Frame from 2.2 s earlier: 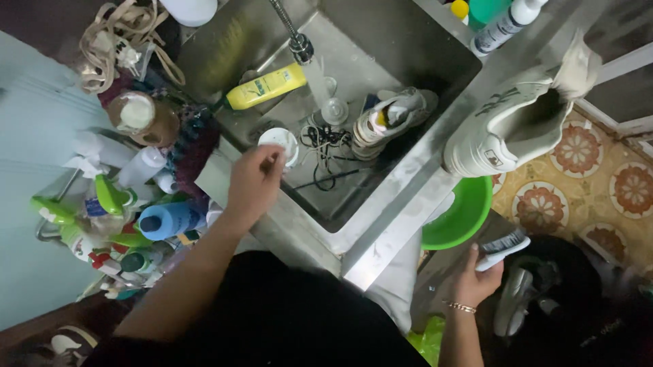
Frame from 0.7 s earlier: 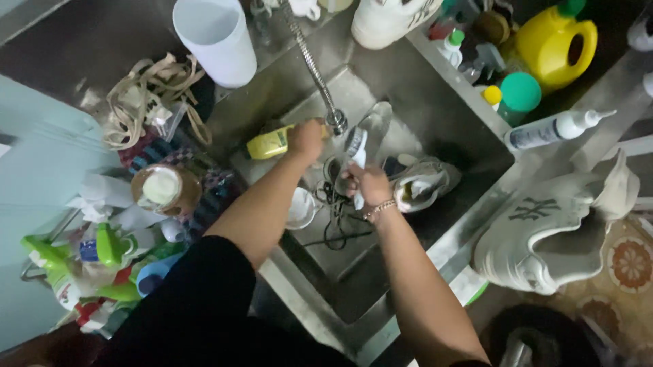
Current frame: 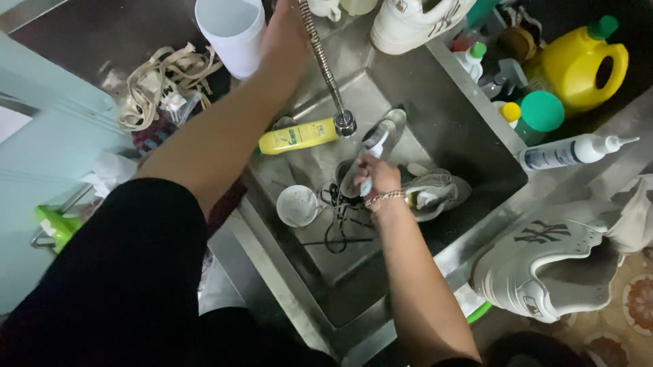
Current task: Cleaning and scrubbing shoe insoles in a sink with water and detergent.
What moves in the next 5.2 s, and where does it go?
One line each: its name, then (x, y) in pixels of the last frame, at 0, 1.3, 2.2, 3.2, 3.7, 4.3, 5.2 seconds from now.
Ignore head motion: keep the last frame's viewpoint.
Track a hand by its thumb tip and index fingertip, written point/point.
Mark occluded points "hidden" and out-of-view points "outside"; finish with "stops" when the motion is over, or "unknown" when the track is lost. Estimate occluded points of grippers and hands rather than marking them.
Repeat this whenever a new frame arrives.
white scrub brush with grey bristles: (371, 155) (315, 139) (299, 159) stops
grey shoe insole: (377, 145) (366, 151) (204, 260) (167, 258) (160, 266) (138, 335) outside
white scrub brush with blue bristles: hidden hidden hidden hidden (320, 195) (140, 181) (351, 277)
left hand: (284, 48)/(289, 29) (300, 159)/(302, 157) (252, 242)/(251, 221) (242, 222)/(243, 211) (238, 224)/(238, 213) (235, 295)/(237, 275) (254, 345)/(282, 314)
right hand: (365, 154)/(361, 157) (373, 161)/(376, 150) (387, 149)/(418, 122) (321, 220)/(323, 216) (320, 219)/(325, 202) (171, 194)/(156, 174) (354, 315)/(357, 271)

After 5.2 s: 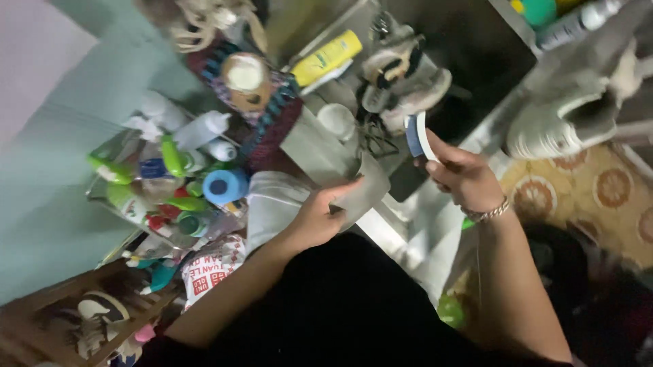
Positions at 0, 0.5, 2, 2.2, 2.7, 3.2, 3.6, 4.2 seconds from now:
grey shoe insole: (362, 191) (428, 200) (426, 180) (426, 179) (431, 181) stops
white scrub brush with blue bristles: (419, 138) (464, 197) (444, 176) (429, 190) (430, 195) (457, 170) (456, 173) (430, 196)
left hand: (340, 213)/(362, 181) (403, 230)/(416, 201) (403, 223)/(407, 204) (403, 220)/(412, 197) (401, 225)/(413, 198) (402, 223)/(408, 204) (401, 226)/(411, 202) (397, 220)/(408, 202)
right hand: (427, 166)/(422, 134) (468, 220)/(472, 199) (425, 209)/(450, 181) (405, 227)/(434, 196) (409, 228)/(438, 199) (434, 198)/(465, 175) (430, 200)/(464, 178) (406, 222)/(439, 196)

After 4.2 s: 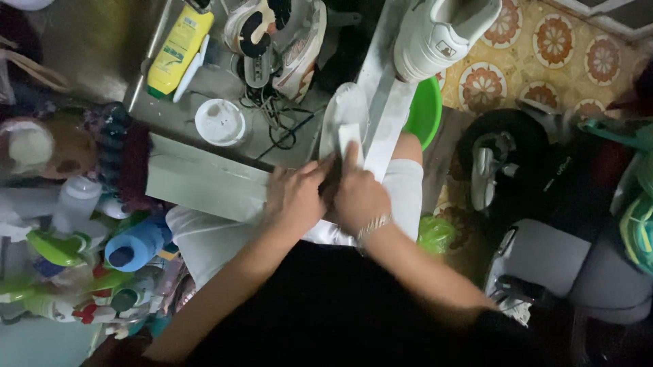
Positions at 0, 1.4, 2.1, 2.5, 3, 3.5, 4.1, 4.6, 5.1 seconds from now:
grey shoe insole: (342, 126) (349, 121) (351, 121) (355, 121) (345, 135) (350, 122) (345, 130) (353, 120) (340, 136)
white scrub brush with blue bristles: (350, 142) (347, 137) (338, 138) (341, 123) (365, 87) (346, 141) (361, 105) (340, 122) (360, 89)
left hand: (326, 188)/(327, 163) (325, 186)/(331, 160) (316, 185)/(330, 168) (328, 188)/(325, 176) (341, 189)/(336, 173) (332, 182)/(333, 167) (336, 185)/(332, 167) (329, 186)/(329, 171) (338, 187)/(336, 166)
right hand: (339, 181)/(360, 137) (347, 187)/(357, 135) (342, 179)/(345, 138) (347, 162)/(348, 121) (365, 120)/(364, 102) (350, 184)/(352, 138) (359, 151)/(370, 108) (345, 164)/(346, 121) (360, 118)/(362, 85)

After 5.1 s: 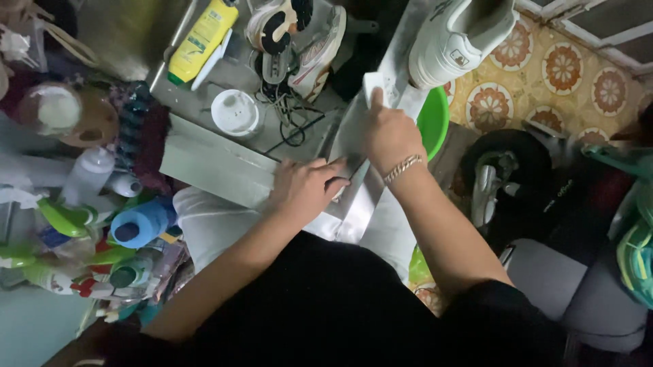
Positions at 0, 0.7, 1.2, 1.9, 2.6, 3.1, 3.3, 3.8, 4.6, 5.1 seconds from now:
grey shoe insole: (352, 135) (349, 135) (352, 125) (329, 142) (335, 158) (337, 145) (333, 155) (335, 151) (336, 147) (338, 162)
white scrub brush with blue bristles: (374, 91) (369, 90) (271, 94) (257, 87) (355, 162) (341, 189) (337, 194) (344, 183) (348, 173) (356, 169)
left hand: (346, 184)/(345, 164) (343, 186)/(342, 166) (342, 179)/(339, 158) (317, 182)/(319, 149) (339, 194)/(327, 152) (340, 199)/(325, 154) (343, 200)/(326, 157) (339, 203)/(332, 157) (338, 209)/(334, 170) (339, 209)/(332, 164)
right hand: (372, 119)/(377, 87) (364, 125)/(373, 87) (288, 116)/(279, 93) (282, 109)/(258, 80) (364, 193)/(360, 187) (359, 213)/(350, 194) (362, 208)/(357, 195) (361, 200)/(364, 198) (365, 191)/(371, 189) (367, 200)/(380, 167)

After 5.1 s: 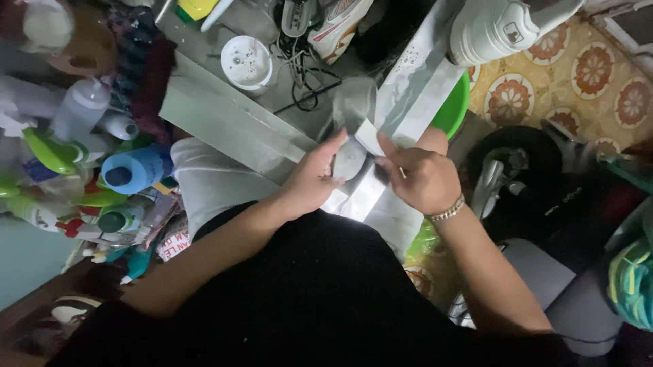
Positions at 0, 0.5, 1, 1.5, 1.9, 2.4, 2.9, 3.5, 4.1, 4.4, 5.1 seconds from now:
white scrub brush with blue bristles: (370, 139) (372, 143) (373, 137) (370, 143) (336, 169) (353, 147) (363, 139) (337, 172) (365, 140) (376, 131) (346, 162)
left hand: (344, 178)/(345, 129) (345, 168)/(346, 135) (336, 167)/(347, 115) (338, 176)/(354, 124) (345, 176)/(344, 116) (335, 179)/(342, 119) (339, 179)/(344, 119) (339, 180)/(344, 123) (340, 185)/(338, 113) (336, 185)/(341, 116) (338, 179)/(344, 121)
right hand: (376, 174)/(396, 141) (373, 182)/(375, 174) (380, 163)/(380, 138) (384, 167)/(388, 143) (370, 184)/(367, 165) (370, 165)/(378, 172) (381, 161)/(388, 160) (388, 201)/(388, 199) (370, 178)/(369, 166) (368, 181)/(368, 165) (358, 192)/(358, 189)

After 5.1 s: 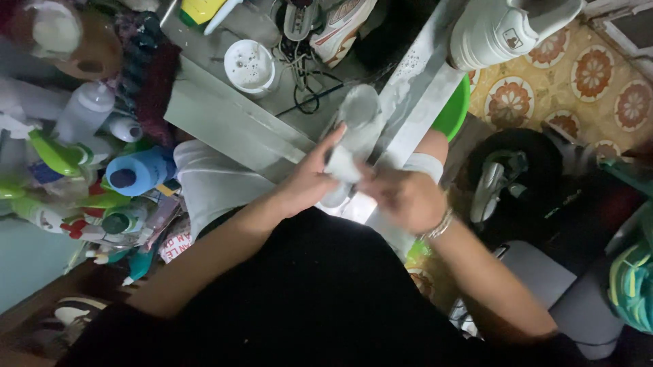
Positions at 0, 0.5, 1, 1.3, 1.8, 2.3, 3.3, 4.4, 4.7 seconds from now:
grey shoe insole: (353, 138) (349, 137) (361, 140) (363, 138) (357, 140) (358, 140) (363, 137) (362, 137) (366, 133)
white scrub brush with blue bristles: (345, 166) (342, 161) (342, 162) (350, 148) (356, 140) (362, 137) (383, 118) (360, 143) (354, 145)
left hand: (338, 183)/(343, 125) (340, 178)/(344, 133) (347, 164)/(350, 163) (343, 167)/(339, 174) (343, 163)/(324, 157) (355, 162)/(326, 158) (357, 159)/(328, 154) (354, 161)/(326, 161) (349, 161)/(327, 159)
right hand: (357, 195)/(358, 192) (364, 177)/(369, 175) (370, 178)/(367, 158) (367, 171)/(364, 149) (382, 157)/(381, 124) (382, 157)/(367, 144) (390, 141)/(393, 114) (384, 153)/(389, 138) (382, 160)/(374, 137)

